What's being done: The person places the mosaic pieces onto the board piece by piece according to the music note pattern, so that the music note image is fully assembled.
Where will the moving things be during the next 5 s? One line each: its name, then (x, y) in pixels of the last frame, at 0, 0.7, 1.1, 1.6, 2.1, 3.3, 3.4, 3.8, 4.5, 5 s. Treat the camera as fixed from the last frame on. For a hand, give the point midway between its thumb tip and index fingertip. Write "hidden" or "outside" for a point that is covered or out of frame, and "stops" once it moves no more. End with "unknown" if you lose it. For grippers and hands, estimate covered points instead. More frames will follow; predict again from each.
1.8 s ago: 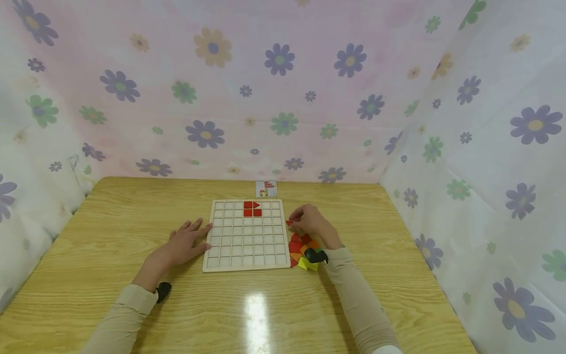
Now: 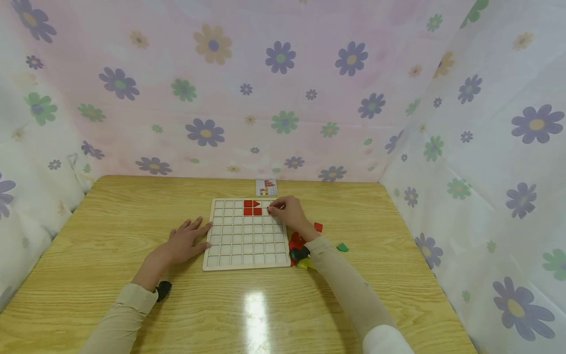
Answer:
red square tile: (318, 227) (318, 227) (318, 227) (318, 227) (318, 227) (316, 227) (316, 226) (316, 226) (314, 224) (307, 225)
right hand: (273, 209) (270, 210) (269, 211) (270, 211) (270, 212) (320, 225) (321, 228) (321, 228) (319, 224) (311, 226)

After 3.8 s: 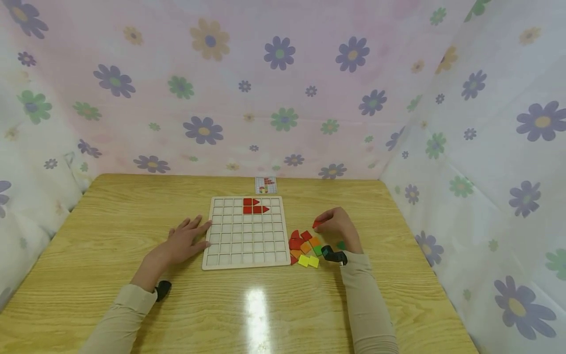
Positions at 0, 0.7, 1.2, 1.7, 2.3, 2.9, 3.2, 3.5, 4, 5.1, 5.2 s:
red square tile: (316, 224) (314, 222) (307, 223) (293, 222) (271, 225) (254, 221) (249, 218) stops
right hand: (321, 227) (319, 223) (311, 225) (298, 222) (277, 225) (260, 221) (255, 218) stops

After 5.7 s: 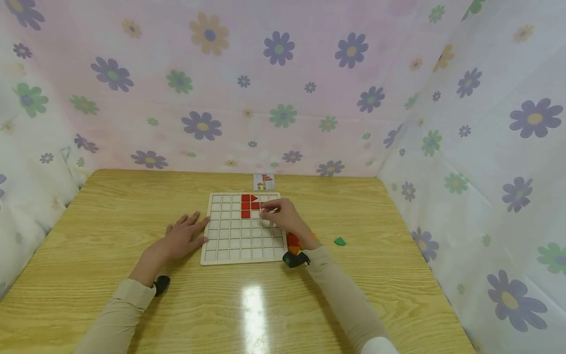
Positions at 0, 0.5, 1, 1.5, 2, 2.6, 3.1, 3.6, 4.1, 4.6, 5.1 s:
red square tile: (303, 231) (303, 231) (302, 231) (302, 227) (303, 223) (298, 223) (274, 227) (261, 221) (257, 214) stops
right hand: (265, 212) (303, 227) (307, 231) (306, 228) (308, 226) (303, 221) (278, 228) (267, 220) (262, 212) stops

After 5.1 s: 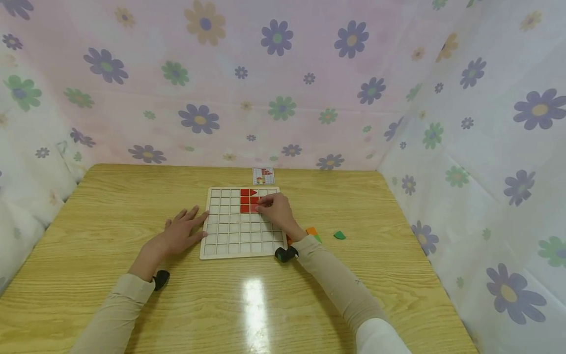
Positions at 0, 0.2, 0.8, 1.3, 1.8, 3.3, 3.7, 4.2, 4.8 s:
red square tile: (292, 235) (292, 235) (292, 235) (292, 235) (291, 233) (268, 210) stops
right hand: (261, 207) (261, 207) (266, 203) (291, 225) (295, 235) (274, 208) stops

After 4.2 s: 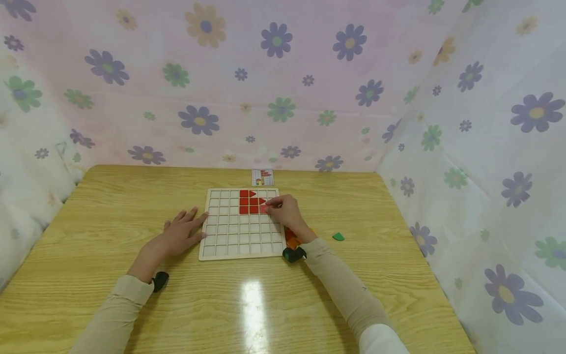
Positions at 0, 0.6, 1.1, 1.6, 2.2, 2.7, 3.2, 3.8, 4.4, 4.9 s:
red triangle tile: (290, 251) (290, 251) (290, 251) (289, 251) (289, 242) (289, 241) (289, 243) (289, 244) (290, 238) (288, 225)
right hand: (271, 207) (271, 208) (292, 214) (295, 253) (295, 244) (293, 244) (293, 247) (293, 248) (294, 243) (290, 229)

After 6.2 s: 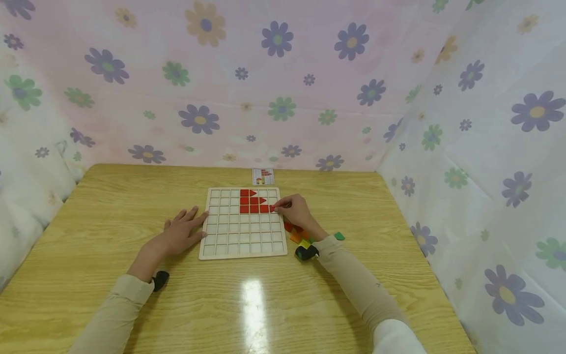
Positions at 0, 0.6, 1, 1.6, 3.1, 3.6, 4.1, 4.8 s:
orange square tile: hidden hidden (310, 231) (312, 229) (310, 231) (290, 229) (265, 233) (250, 221)
right hand: (279, 209) (278, 209) (287, 206) (315, 231) (317, 232) (297, 227) (272, 233) (257, 221)

